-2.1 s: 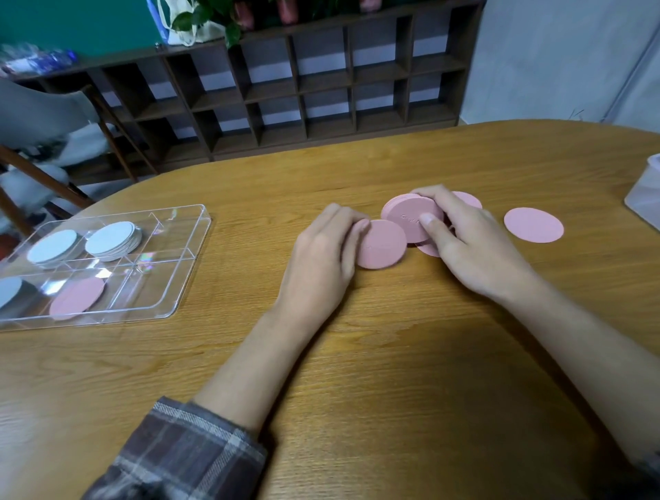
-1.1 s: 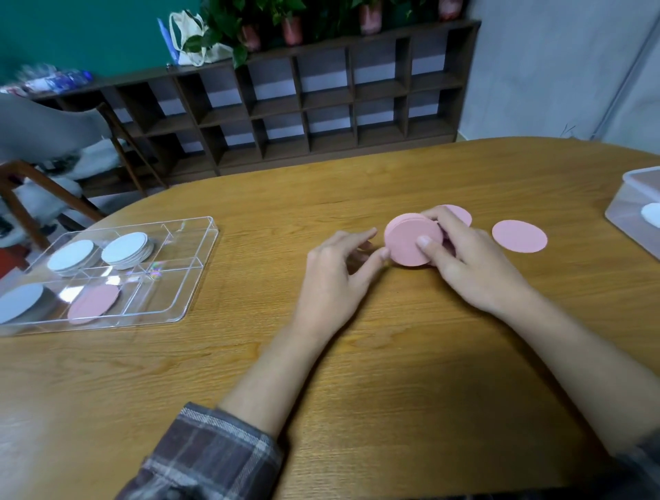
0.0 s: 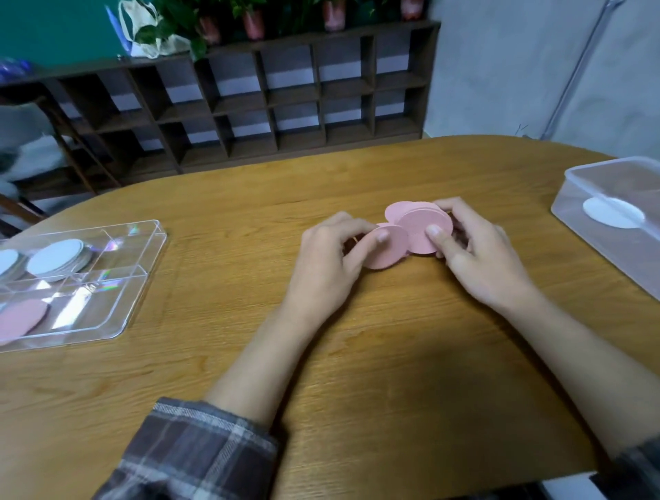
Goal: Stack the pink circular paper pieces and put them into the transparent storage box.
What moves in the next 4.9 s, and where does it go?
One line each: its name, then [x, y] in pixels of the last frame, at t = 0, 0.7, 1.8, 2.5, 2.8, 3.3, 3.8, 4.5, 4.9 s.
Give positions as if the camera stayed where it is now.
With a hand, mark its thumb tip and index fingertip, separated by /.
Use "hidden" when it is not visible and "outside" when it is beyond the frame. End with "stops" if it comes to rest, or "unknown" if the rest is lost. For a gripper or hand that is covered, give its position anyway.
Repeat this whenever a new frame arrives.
stack of pink paper circles: [425, 229] [411, 240] [406, 238] [442, 219] [432, 221] [411, 232] [403, 239] [484, 244] [484, 238]
pink paper circle: [384, 246] [408, 241] hidden hidden hidden hidden hidden hidden hidden
pink paper circle: hidden [374, 238] [374, 238] [388, 252] [393, 244] [402, 244] [403, 245] hidden hidden
pink paper circle: [402, 210] [402, 210] [402, 210] [402, 210] [402, 210] [402, 210] [402, 210] [402, 210] [415, 224]
left hand: [380, 232]/[381, 237] [393, 238]/[380, 222] [383, 241]/[381, 223] [398, 265]/[387, 232] [382, 235]/[377, 247] [384, 243]/[384, 220] [388, 238]/[382, 232] [413, 235]/[403, 213] [420, 232]/[404, 216]
right hand: [429, 229]/[421, 217] [422, 239]/[407, 209] [427, 230]/[400, 216] [449, 218]/[445, 196] [441, 223]/[435, 205] [427, 228]/[407, 218] [408, 248]/[403, 220] [489, 247]/[483, 234] [489, 243]/[485, 229]

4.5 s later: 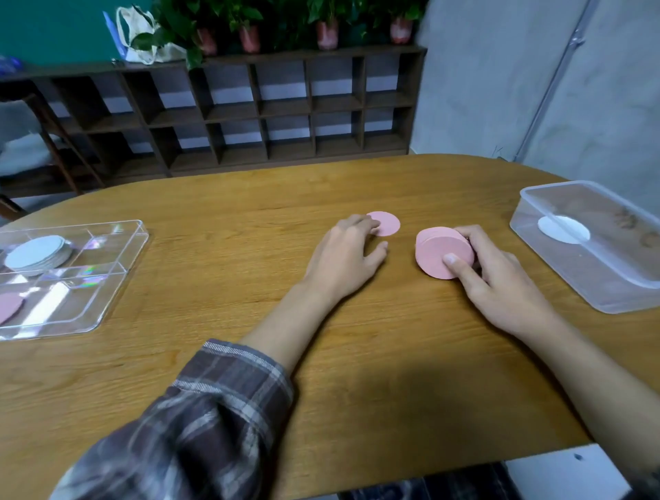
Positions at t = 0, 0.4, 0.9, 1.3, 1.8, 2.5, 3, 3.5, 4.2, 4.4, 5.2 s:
stack of pink paper circles: [443, 253] [444, 248] [448, 247] [430, 248] [435, 250] [476, 234] [467, 234] [440, 240] [432, 248] [429, 249] [327, 295]
pink paper circle: [383, 223] [383, 234] [393, 252] [423, 254] [435, 255] hidden hidden hidden hidden hidden hidden
left hand: [383, 243]/[375, 223] [390, 240]/[376, 226] [375, 228]/[376, 240] [410, 249]/[410, 236] [423, 245]/[411, 233] [445, 262]/[429, 242] [424, 247]/[421, 256] [414, 248]/[409, 234] [413, 247]/[406, 222] [413, 252]/[406, 224] [303, 306]/[304, 282]
right hand: [447, 256]/[443, 244] [448, 252]/[446, 240] [450, 251]/[447, 227] [453, 249]/[432, 220] [443, 253]/[438, 221] [485, 239]/[484, 217] [475, 240]/[473, 216] [460, 241]/[440, 219] [439, 256]/[436, 229] [434, 261]/[432, 234] [335, 303]/[330, 266]

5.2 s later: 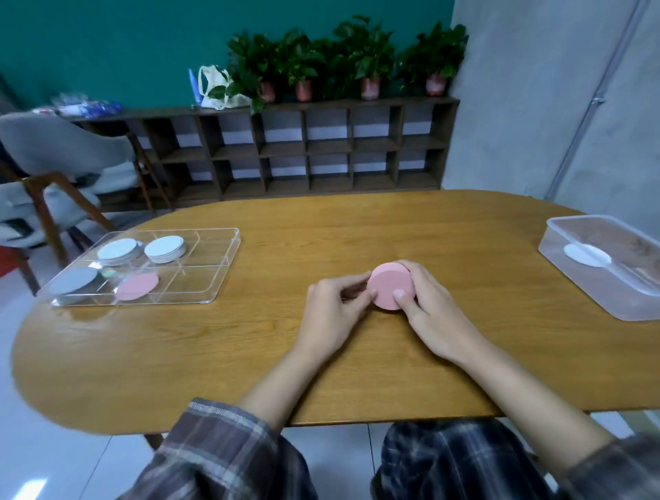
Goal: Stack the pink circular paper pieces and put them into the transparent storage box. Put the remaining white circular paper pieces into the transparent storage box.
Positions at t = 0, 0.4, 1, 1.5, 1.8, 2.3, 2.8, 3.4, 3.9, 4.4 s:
stack of pink paper circles: [391, 286] [246, 271] [126, 266] [129, 277] stops
white paper circle: [587, 255] [587, 255] [587, 255] [587, 255] [587, 255] [587, 255] [587, 255] [587, 255] [584, 261] [603, 246]
white paper circle: hidden hidden hidden hidden hidden hidden hidden hidden [587, 261] [606, 245]
left hand: [374, 292]/[373, 275] [227, 281]/[224, 270] [103, 266]/[107, 269] [111, 276]/[108, 278] [114, 273]/[115, 272] [288, 271]/[290, 264] [483, 261]/[467, 239] [544, 282]/[513, 249] stops
right hand: [397, 292]/[392, 265] [258, 278]/[259, 262] [139, 265]/[145, 258] [140, 273]/[160, 281] [142, 256]/[150, 247] [324, 254]/[322, 240] [532, 232]/[526, 217] [593, 262]/[587, 237] [578, 272]/[579, 252] [609, 245]/[601, 246]

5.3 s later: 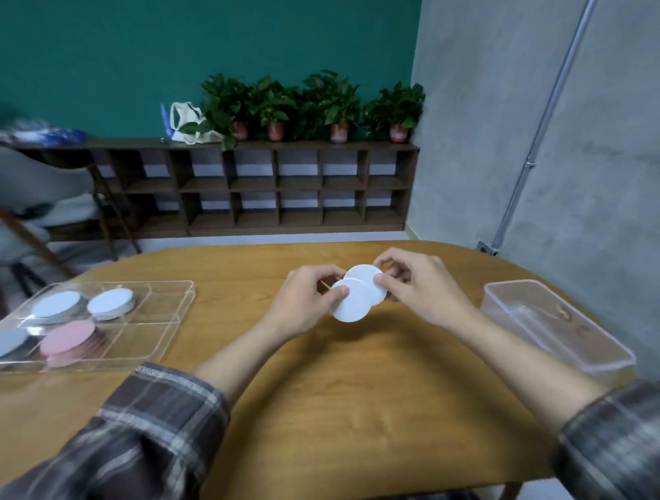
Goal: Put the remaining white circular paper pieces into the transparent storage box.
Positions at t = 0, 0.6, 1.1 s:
white paper circle: [350, 300] [103, 302] [47, 294]
white paper circle: [367, 282] [173, 293] [105, 292]
left hand: [344, 290]/[352, 284] [91, 295]/[90, 289] [35, 287]/[31, 285]
right hand: [379, 278]/[376, 274] [187, 284]/[187, 281] [115, 285]/[121, 283]

